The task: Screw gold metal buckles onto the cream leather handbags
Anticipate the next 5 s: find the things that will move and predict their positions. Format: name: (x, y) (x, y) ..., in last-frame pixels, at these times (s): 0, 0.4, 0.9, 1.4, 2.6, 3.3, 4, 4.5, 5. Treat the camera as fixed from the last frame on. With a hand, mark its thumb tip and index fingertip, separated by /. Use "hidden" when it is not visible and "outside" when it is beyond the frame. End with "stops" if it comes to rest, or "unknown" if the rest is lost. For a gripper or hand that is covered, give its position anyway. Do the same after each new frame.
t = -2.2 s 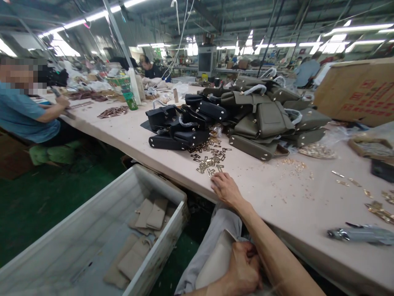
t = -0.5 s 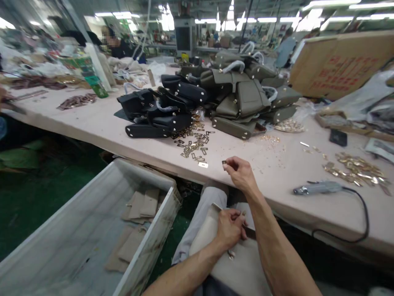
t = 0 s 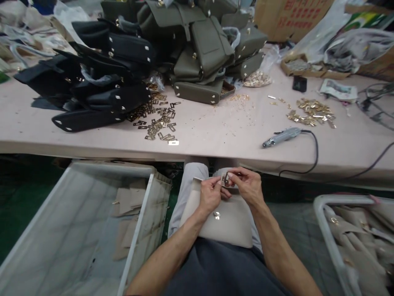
cream leather handbag: (223, 219) (225, 219) (226, 218) (226, 217) (224, 211) (225, 208) (227, 204) stops
gray electric screwdriver: (282, 137) (282, 137) (282, 137) (282, 137) hidden (304, 130) (301, 129) stops

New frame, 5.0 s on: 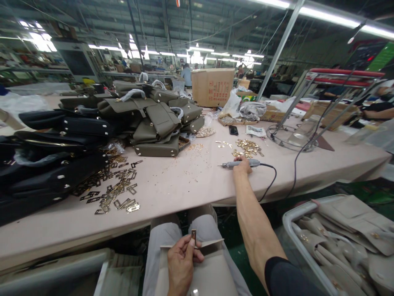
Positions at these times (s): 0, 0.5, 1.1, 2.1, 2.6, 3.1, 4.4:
cream leather handbag: (200, 275) (201, 276) (201, 275) (202, 278) outside outside outside
gray electric screwdriver: (242, 164) (242, 164) (242, 164) (244, 166) (232, 206) (219, 217) (209, 219)
right hand: (242, 156)/(245, 160) (243, 156)/(245, 160) (243, 155)/(244, 160) (246, 155)/(248, 161) (226, 193)/(230, 193) (210, 204)/(215, 204) (195, 214)/(200, 213)

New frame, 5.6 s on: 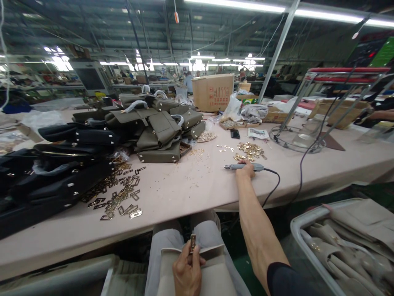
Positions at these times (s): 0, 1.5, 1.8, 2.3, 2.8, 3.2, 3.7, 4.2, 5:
cream leather handbag: (203, 278) (203, 273) (203, 274) (203, 275) (203, 274) (203, 272) (203, 272) outside outside
gray electric screwdriver: (244, 167) (242, 166) (242, 166) (242, 166) (242, 166) (241, 165) (244, 167) (229, 211) (221, 218)
left hand: (198, 248)/(195, 239) (197, 245)/(194, 238) (197, 244)/(195, 238) (198, 245)/(195, 238) (197, 245)/(195, 238) (198, 245)/(195, 238) (197, 245)/(194, 235) (193, 242)/(197, 234) (192, 243)/(197, 238)
right hand: (244, 160)/(248, 163) (241, 159)/(246, 163) (241, 159)/(246, 163) (241, 159)/(246, 163) (240, 158)/(245, 162) (240, 159)/(245, 163) (242, 160)/(249, 164) (223, 200)/(228, 200) (213, 207)/(220, 207)

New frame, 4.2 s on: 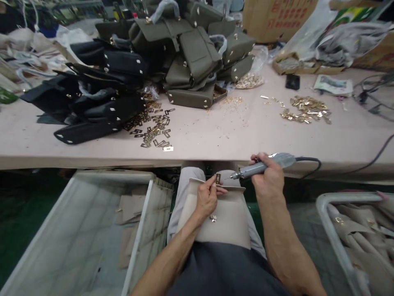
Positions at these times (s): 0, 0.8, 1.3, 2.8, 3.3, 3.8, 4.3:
gray electric screwdriver: (265, 166) (253, 170) (254, 170) (255, 174) (253, 176) (233, 168) (228, 172)
left hand: (218, 181)/(222, 176) (217, 181)/(222, 179) (218, 181)/(222, 180) (218, 177)/(219, 178) (218, 178)/(220, 178) (217, 179)/(220, 179) (215, 182)/(217, 184)
right hand: (261, 154)/(267, 155) (247, 157)/(253, 160) (248, 158)/(254, 161) (251, 160)/(257, 164) (243, 163)/(247, 164) (215, 165)/(220, 163) (205, 172)/(213, 175)

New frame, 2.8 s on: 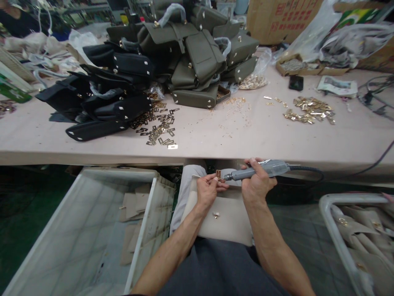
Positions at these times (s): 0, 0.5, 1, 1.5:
gray electric screwdriver: (257, 171) (255, 173) (236, 165) (230, 168)
right hand: (254, 158)/(259, 162) (245, 160)/(249, 161) (219, 161)/(224, 160) (209, 168)/(216, 171)

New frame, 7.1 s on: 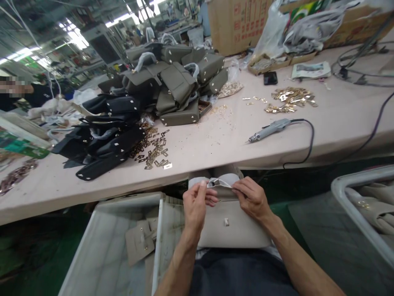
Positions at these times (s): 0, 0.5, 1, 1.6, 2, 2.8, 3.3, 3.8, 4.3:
cream leather handbag: (228, 220) (230, 219) (229, 219) (223, 221) (225, 200) (222, 212) (220, 220) stops
gold buckle plate: hidden hidden hidden hidden hidden (282, 102) (237, 145) (227, 152) (214, 190)
left hand: (205, 182)/(208, 183) (229, 186)/(223, 181) (221, 185)/(223, 188) (204, 176)/(207, 179) (219, 186)/(218, 185) unknown
right hand: (237, 190)/(231, 190) (240, 192)/(233, 190) (239, 191)/(232, 190) (236, 189)/(230, 189) (250, 160)/(249, 157) (282, 104)/(280, 104) (240, 144)/(235, 145) (226, 154)/(226, 153) (211, 190)/(215, 189)

